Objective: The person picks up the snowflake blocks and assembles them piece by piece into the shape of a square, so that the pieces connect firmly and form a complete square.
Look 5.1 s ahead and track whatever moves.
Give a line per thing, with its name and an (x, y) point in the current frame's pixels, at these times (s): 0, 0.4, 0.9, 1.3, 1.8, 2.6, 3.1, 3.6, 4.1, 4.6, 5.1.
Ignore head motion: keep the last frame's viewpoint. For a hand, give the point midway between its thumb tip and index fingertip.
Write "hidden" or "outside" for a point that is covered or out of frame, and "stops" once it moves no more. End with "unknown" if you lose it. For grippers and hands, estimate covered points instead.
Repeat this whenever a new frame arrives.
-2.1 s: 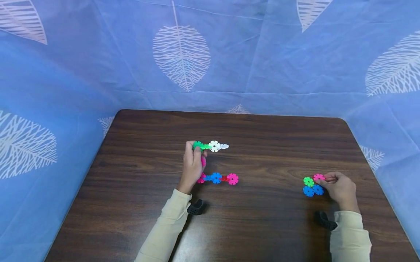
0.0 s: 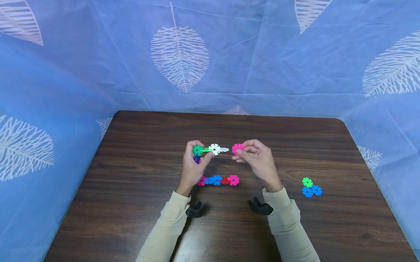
multicolored snowflake block assembly: (211, 165) (211, 166) (213, 167) (214, 168) (214, 167) (216, 161) (218, 159) (225, 160) (228, 163) (225, 166) (224, 167)
pink snowflake block: (238, 149) (236, 150) (235, 151) (235, 151) (233, 148) (229, 139) (228, 137) (226, 137) (222, 142) (217, 146) (214, 148)
left hand: (213, 150) (213, 150) (214, 151) (216, 152) (215, 151) (209, 145) (209, 146) (216, 153) (221, 155) (222, 153) (218, 154)
right hand: (244, 149) (242, 150) (241, 151) (241, 152) (239, 150) (229, 175) (234, 168) (244, 156) (245, 159) (243, 165) (242, 166)

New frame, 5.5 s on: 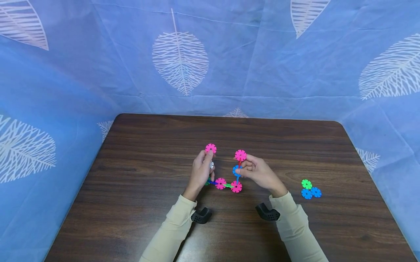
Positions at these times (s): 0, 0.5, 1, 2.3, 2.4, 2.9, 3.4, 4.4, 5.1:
pink snowflake block: (211, 149) (210, 149) (206, 148) (202, 147) (202, 147) (203, 147) (203, 148) (206, 147) (207, 149)
light green snowflake block: (306, 184) (306, 184) (306, 184) (306, 180) (305, 178) (283, 158) (242, 145) (216, 149) (216, 150)
left hand: (218, 154) (217, 154) (213, 153) stops
right hand: (242, 169) (245, 164) (296, 162) (312, 183) (312, 180) (290, 158) (247, 145) (221, 150) (221, 151)

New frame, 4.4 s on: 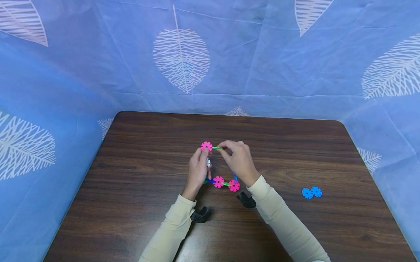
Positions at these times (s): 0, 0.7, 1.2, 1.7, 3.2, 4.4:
blue snowflake block: (307, 193) (307, 193) (307, 193) (307, 193) (306, 191) (256, 154)
right hand: (222, 149) (222, 150) (221, 150) (241, 143) (313, 193) (262, 153)

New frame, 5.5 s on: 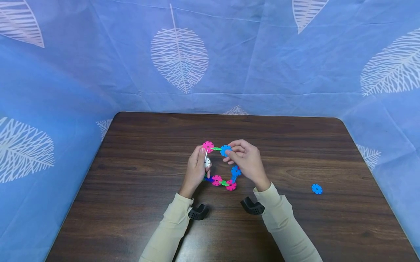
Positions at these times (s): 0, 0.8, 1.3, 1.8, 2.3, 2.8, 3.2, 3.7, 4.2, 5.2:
pink snowflake block: (207, 147) (208, 147) (210, 145) (211, 147) (212, 148) (207, 150) (206, 151) (204, 150) (200, 147) (198, 147)
light green snowflake block: (217, 148) (216, 149) (219, 148) (219, 148) (220, 149) (216, 151) (214, 153) (212, 150) (209, 147) (206, 147)
blue snowflake block: (226, 151) (225, 151) (227, 149) (228, 150) (229, 151) (225, 151) (222, 154) (220, 150) (217, 147) (215, 148)
right hand: (232, 149) (231, 149) (233, 148) (234, 149) (234, 149) (230, 150) (227, 152) (256, 143) (324, 170) (321, 187)

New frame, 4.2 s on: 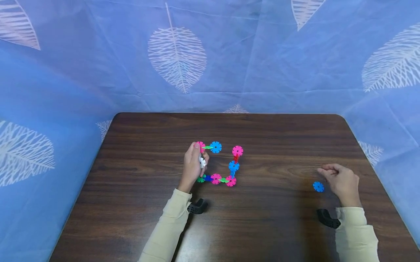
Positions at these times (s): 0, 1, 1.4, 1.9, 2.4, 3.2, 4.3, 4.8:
blue snowflake block: (318, 187) (318, 185) (298, 165) (256, 151) (235, 150) (227, 151) (229, 151) (222, 149)
right hand: (325, 169) (323, 186) (305, 162) (262, 148) (240, 152) (232, 152) (232, 152) (235, 149)

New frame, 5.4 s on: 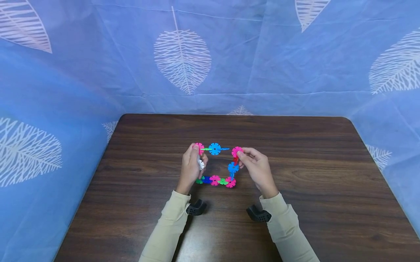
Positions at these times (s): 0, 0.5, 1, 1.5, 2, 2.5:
left hand: (204, 150) (207, 151) (208, 151) (209, 152) (213, 152) unknown

